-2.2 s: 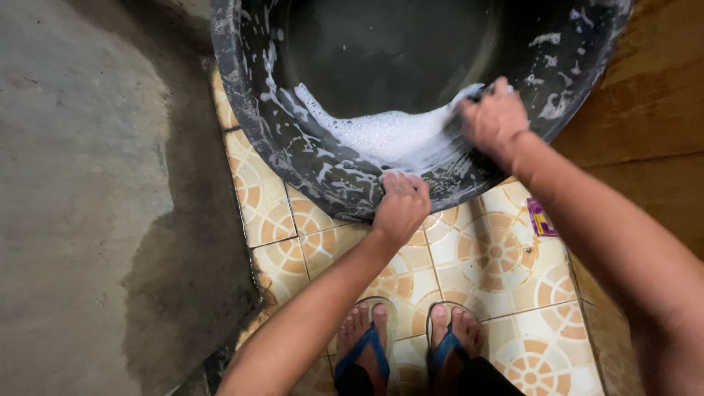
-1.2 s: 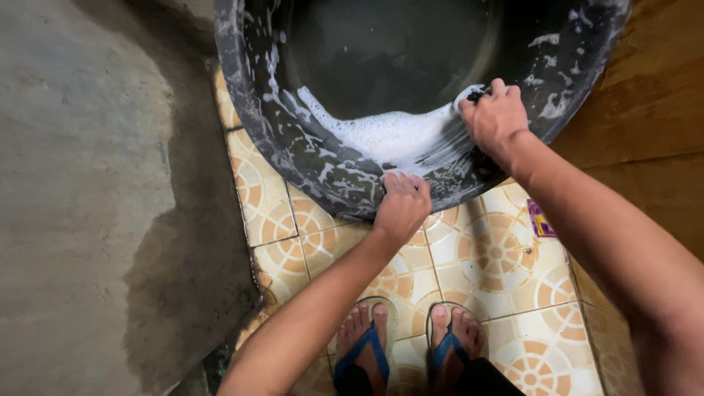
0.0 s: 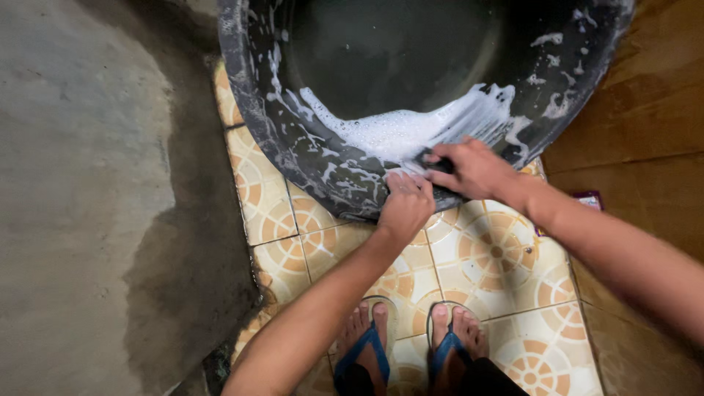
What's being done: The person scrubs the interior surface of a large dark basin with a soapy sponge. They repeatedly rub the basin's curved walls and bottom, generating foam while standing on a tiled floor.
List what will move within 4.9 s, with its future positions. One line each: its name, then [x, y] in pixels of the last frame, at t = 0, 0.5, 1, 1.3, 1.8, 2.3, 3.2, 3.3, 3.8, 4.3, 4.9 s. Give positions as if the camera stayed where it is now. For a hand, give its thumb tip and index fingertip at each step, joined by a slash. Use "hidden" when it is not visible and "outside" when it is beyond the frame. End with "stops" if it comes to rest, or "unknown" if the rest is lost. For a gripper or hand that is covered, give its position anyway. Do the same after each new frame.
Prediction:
small dark scrubbing sponge: [438, 163] [413, 155] [399, 152] [430, 144] [422, 147] [491, 119] [448, 153] [444, 157] [455, 143] [454, 133] [477, 103]
left hand: [419, 194]/[413, 175] [420, 195]/[413, 178] [419, 199]/[413, 185] [419, 198]/[413, 180] [423, 195]/[415, 178] [420, 194]/[414, 177] [369, 196]/[366, 186] [369, 193]/[364, 179] [427, 199]/[427, 177] stops
right hand: [435, 177]/[434, 160] [414, 170]/[414, 155] [404, 163]/[404, 150] [430, 146]/[433, 139] [422, 158]/[427, 148] [480, 134]/[479, 115] [438, 161]/[445, 147] [436, 166]/[442, 150] [445, 152]/[454, 137] [458, 137]/[460, 124] [467, 120]/[469, 108]

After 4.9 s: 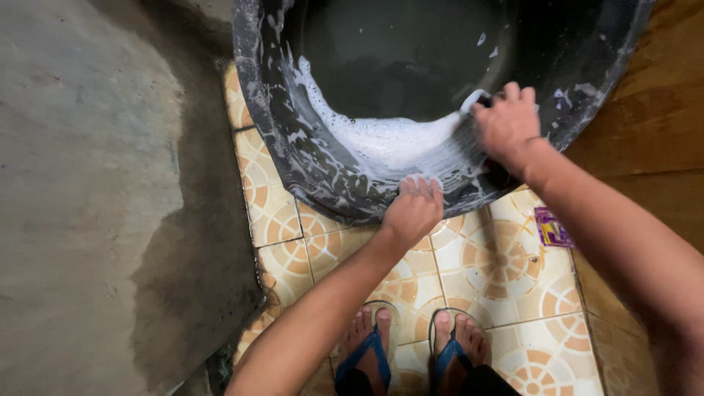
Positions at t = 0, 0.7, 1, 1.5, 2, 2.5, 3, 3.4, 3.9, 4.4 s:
large dark plastic basin: [429, 86] [432, 82] [434, 79] [432, 79] [435, 79] [434, 74] [432, 71] [436, 68] [425, 71] [425, 77]
small dark scrubbing sponge: [484, 106] [414, 155] [488, 94] [485, 94] [486, 96] [460, 131] [444, 145] [483, 108] [487, 96] [483, 104]
right hand: [473, 122]/[475, 111] [412, 168]/[413, 154] [482, 112]/[482, 106] [473, 122]/[478, 110] [485, 115]/[485, 104] [461, 144]/[458, 128] [438, 150]/[441, 135] [471, 130]/[475, 122] [486, 118]/[484, 107] [480, 125]/[479, 111]

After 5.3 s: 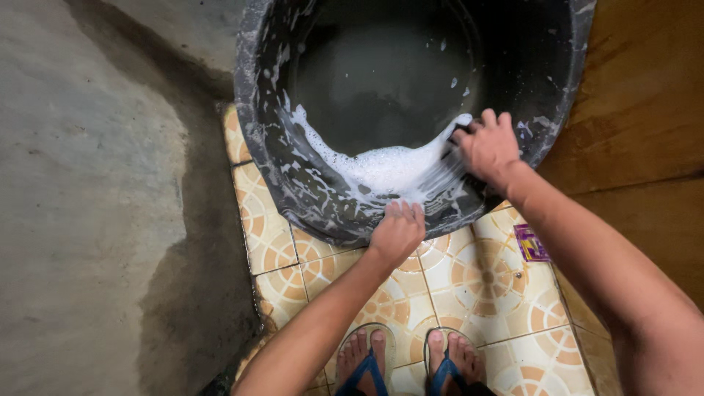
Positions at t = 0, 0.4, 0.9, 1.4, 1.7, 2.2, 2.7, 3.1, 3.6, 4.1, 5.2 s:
large dark plastic basin: [407, 102] [404, 105] [405, 110] [410, 108] [419, 108] [410, 108] [405, 111] [399, 111] [393, 110] [394, 110] [401, 115]
small dark scrubbing sponge: [463, 132] [429, 175] [435, 164] [443, 158] [421, 174] [424, 174] [471, 161] [462, 170] [437, 192] [427, 192] [450, 144]
left hand: [411, 224]/[412, 203] [409, 225]/[411, 203] [412, 225]/[412, 203] [411, 222]/[412, 202] [415, 221]/[416, 201] [414, 220]/[413, 202] [414, 221]/[412, 201] [399, 227]/[400, 209] [353, 233]/[369, 213] [339, 234]/[355, 211] [412, 228]/[410, 207]
right hand: [454, 150]/[459, 139] [436, 180]/[428, 172] [444, 172]/[437, 167] [447, 170]/[444, 158] [421, 186]/[420, 172] [424, 187]/[430, 175] [468, 172]/[469, 156] [459, 182]/[460, 166] [434, 199]/[437, 186] [423, 201]/[429, 189] [450, 166]/[449, 157]

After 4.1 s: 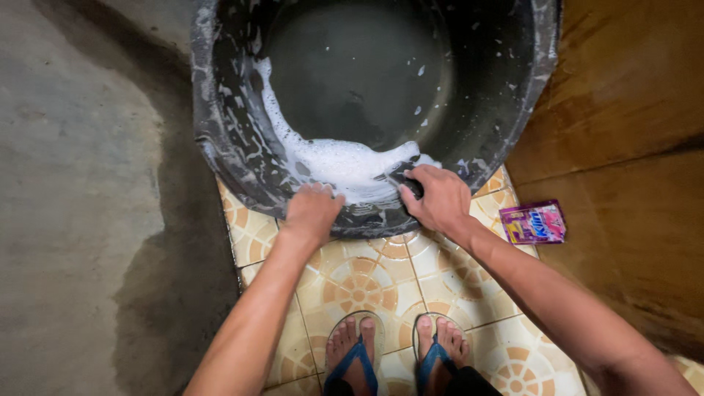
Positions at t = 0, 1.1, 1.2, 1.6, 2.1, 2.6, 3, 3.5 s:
small dark scrubbing sponge: [406, 180] [430, 133] [434, 121] [436, 120] [442, 113] [439, 118] [435, 122] [444, 113]
left hand: [320, 225]/[336, 202] [393, 218]/[392, 196] stops
right hand: [401, 190]/[408, 178] [431, 154]/[430, 146] [430, 146]/[429, 140] [440, 142]/[439, 136] [440, 136]/[438, 125] [444, 139]/[440, 122] [440, 138]/[434, 129] [451, 132]/[446, 126]

